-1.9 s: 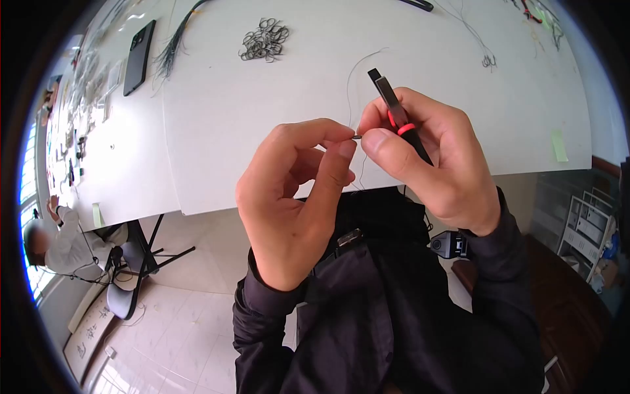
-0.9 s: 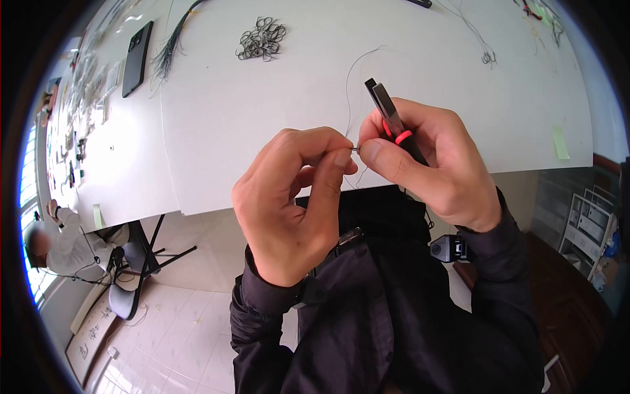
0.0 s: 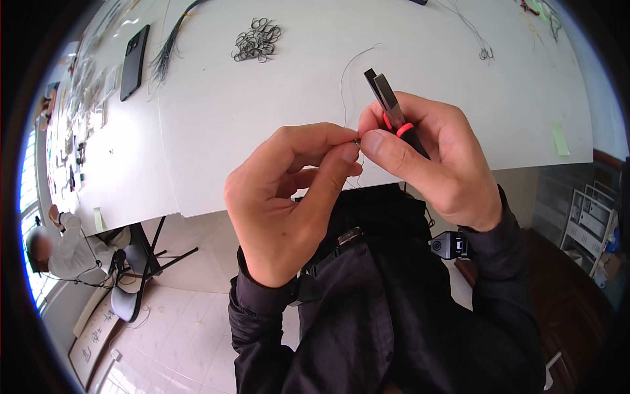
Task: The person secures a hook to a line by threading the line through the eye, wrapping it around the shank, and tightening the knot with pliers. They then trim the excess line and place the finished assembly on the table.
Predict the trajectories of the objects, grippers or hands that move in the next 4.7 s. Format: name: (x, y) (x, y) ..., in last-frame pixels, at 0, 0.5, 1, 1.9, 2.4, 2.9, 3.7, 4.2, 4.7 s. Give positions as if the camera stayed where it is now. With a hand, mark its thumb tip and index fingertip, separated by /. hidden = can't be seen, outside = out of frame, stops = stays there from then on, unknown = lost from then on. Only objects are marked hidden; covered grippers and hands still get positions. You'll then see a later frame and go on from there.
red and black flat-nose pliers: (398, 120) (397, 126) (393, 154) (389, 187) (397, 184) (403, 142) (401, 133) (410, 129) (415, 121)
fishing hook with line: (357, 141) (358, 141) (348, 143) (339, 164) (344, 157) (354, 162) (348, 165) (355, 159) (349, 149)
left hand: (342, 148)/(339, 131) (344, 148)/(343, 137) (335, 147)/(328, 133) (323, 160)/(315, 150) (324, 161)/(320, 146) (335, 170)/(328, 152) (343, 168)/(331, 156) (342, 171)/(335, 175) (337, 166)/(328, 168)
right hand: (369, 141)/(364, 143) (371, 148)/(364, 143) (363, 174)/(376, 157) (364, 203)/(392, 197) (372, 197)/(392, 191) (368, 170)/(366, 161) (369, 158)/(365, 164) (374, 150)/(366, 157) (375, 140)/(364, 139)

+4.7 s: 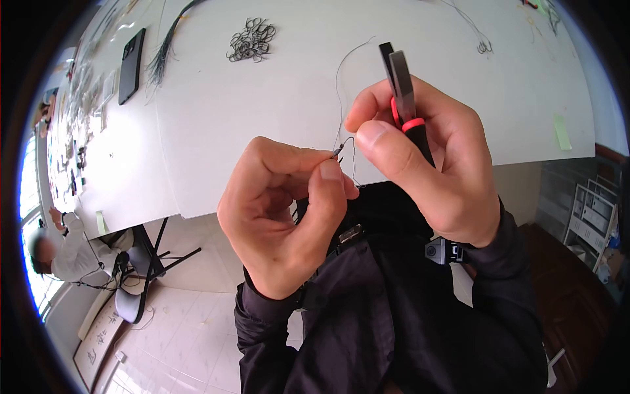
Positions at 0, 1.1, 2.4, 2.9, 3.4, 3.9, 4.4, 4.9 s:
red and black flat-nose pliers: (408, 115) (386, 137) (403, 159) (411, 168) (416, 171) (420, 181) (420, 172) (418, 176)
fishing hook with line: (342, 147) (325, 128) (355, 162) (361, 167) (367, 172) (370, 179) (366, 170) (367, 173)
left hand: (330, 164)/(320, 167) (316, 150)/(322, 146) (323, 168)/(329, 157) (334, 178)/(341, 165) (340, 183)/(346, 172) (335, 189)/(346, 176) (337, 180)/(342, 173) (340, 181)/(345, 173)
right hand: (366, 137)/(356, 136) (350, 152)/(353, 145) (385, 179)/(392, 166) (393, 187)/(407, 160) (398, 194)/(414, 170) (398, 207)/(418, 185) (399, 191)/(417, 171) (399, 197)/(417, 178)

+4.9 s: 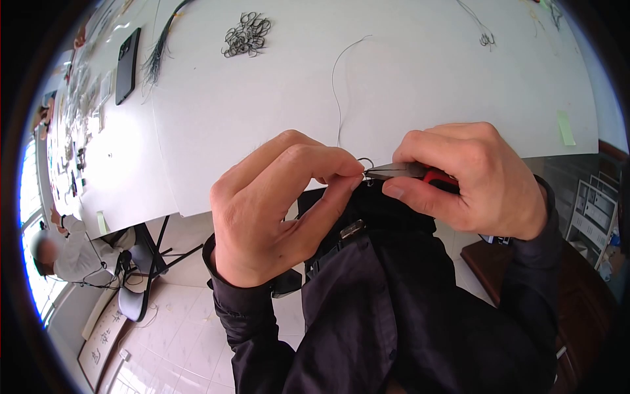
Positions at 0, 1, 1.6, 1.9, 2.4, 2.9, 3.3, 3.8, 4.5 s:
red and black flat-nose pliers: (419, 172) (418, 189) (425, 177) (439, 164) (432, 167) (432, 156) (436, 168) (427, 184) (422, 200)
fishing hook with line: (365, 169) (363, 178) (361, 172) (372, 180) (366, 181) (366, 178) (367, 175) (371, 177) (368, 186)
left hand: (337, 178)/(342, 171) (335, 190)/(339, 179) (334, 180)/(336, 167) (352, 189)/(350, 173) (344, 188)/(340, 172) (349, 185)/(346, 168) (334, 175)/(332, 161) (339, 181)/(341, 167) (335, 188)/(339, 178)
right hand: (400, 195)/(418, 174) (398, 204)/(421, 200) (407, 198)/(415, 189) (398, 185)/(398, 174) (389, 184)/(390, 177) (389, 182)/(393, 177) (402, 195)/(410, 169) (400, 206)/(421, 190) (404, 213)/(430, 208)

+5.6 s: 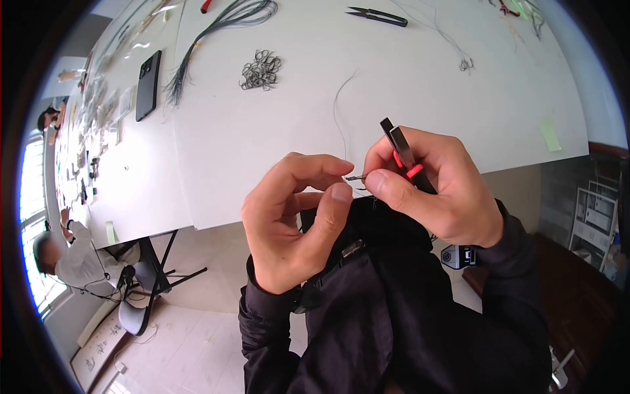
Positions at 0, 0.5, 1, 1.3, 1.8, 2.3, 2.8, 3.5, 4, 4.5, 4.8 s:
red and black flat-nose pliers: (408, 164) (411, 205) (399, 227) (402, 183) (396, 214) (400, 184) (396, 175) (408, 197) (387, 165) (377, 148) (370, 151)
fishing hook with line: (356, 178) (350, 187) (348, 189) (344, 175) (344, 186) (344, 194) (340, 189) (351, 215) (341, 184) (325, 125) (321, 121)
left hand: (341, 186)/(337, 173) (334, 193)/(327, 181) (327, 198)/(325, 185) (330, 183)/(328, 167) (325, 188)/(326, 183) (332, 199)/(328, 190) (304, 197)/(314, 178) (325, 226)/(331, 206) (329, 186)/(327, 180) (310, 131)/(303, 115) (314, 130)/(308, 116)
right hand: (378, 179)/(382, 181) (385, 184)/(377, 180) (391, 175)/(368, 179) (383, 178)/(369, 170) (386, 185)/(370, 182) (369, 195)/(377, 194) (361, 189)/(373, 191) (374, 222)/(377, 216) (356, 190)/(359, 192) (356, 128)/(345, 119) (353, 118)/(338, 108)

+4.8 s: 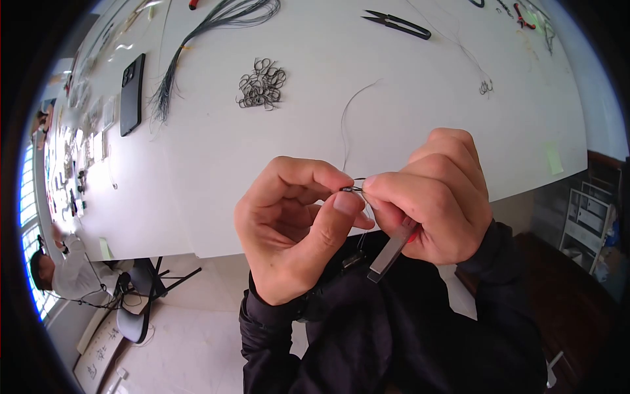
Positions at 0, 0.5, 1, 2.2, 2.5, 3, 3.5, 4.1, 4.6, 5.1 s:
red and black flat-nose pliers: (408, 230) (400, 228) (410, 186) (457, 251) (503, 261) (591, 139) (580, 66) (529, 133) (492, 141) (500, 144)
fishing hook with line: (353, 188) (347, 188) (348, 189) (403, 262) (461, 258) (516, 97) (488, 71) (445, 110) (464, 128) (471, 134)
left hand: (346, 200)/(338, 180) (339, 197)/(335, 178) (332, 194)/(328, 177) (370, 270)/(369, 263) (352, 226)/(357, 223) (320, 95)/(332, 85) (333, 82)/(340, 85) (433, 110)/(434, 114) (460, 127)/(453, 125) (450, 130)/(461, 142)
right hand: (385, 177)/(380, 182) (381, 177)/(372, 179) (367, 193)/(376, 184) (424, 278)/(416, 269) (487, 274)/(474, 279) (595, 128)/(587, 139) unknown

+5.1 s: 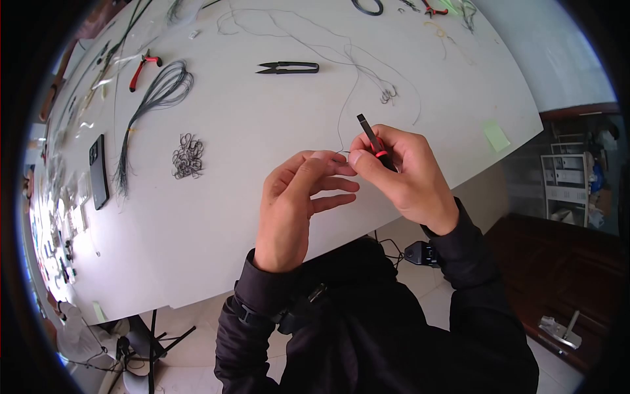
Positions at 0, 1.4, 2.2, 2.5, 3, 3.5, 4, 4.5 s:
red and black flat-nose pliers: (380, 151) (447, 154) (444, 154) (444, 155) (443, 155) (440, 157) (466, 139) (429, 86)
fishing hook with line: (345, 153) (410, 161) (404, 174) (405, 175) (405, 175) (399, 176) (440, 130) (399, 84)
left hand: (319, 158)/(341, 163) (385, 167)/(403, 142) (373, 179)/(386, 167) (373, 181)/(389, 169) (369, 182)/(387, 168) (365, 180)/(375, 169) (301, 126)/(299, 123) outside
right hand: (356, 156)/(361, 163) (432, 153)/(417, 175) (427, 160)/(411, 176) (429, 162)/(410, 175) (426, 162)/(409, 175) (418, 165)/(408, 176) (447, 133)/(448, 145) (409, 85)/(418, 97)

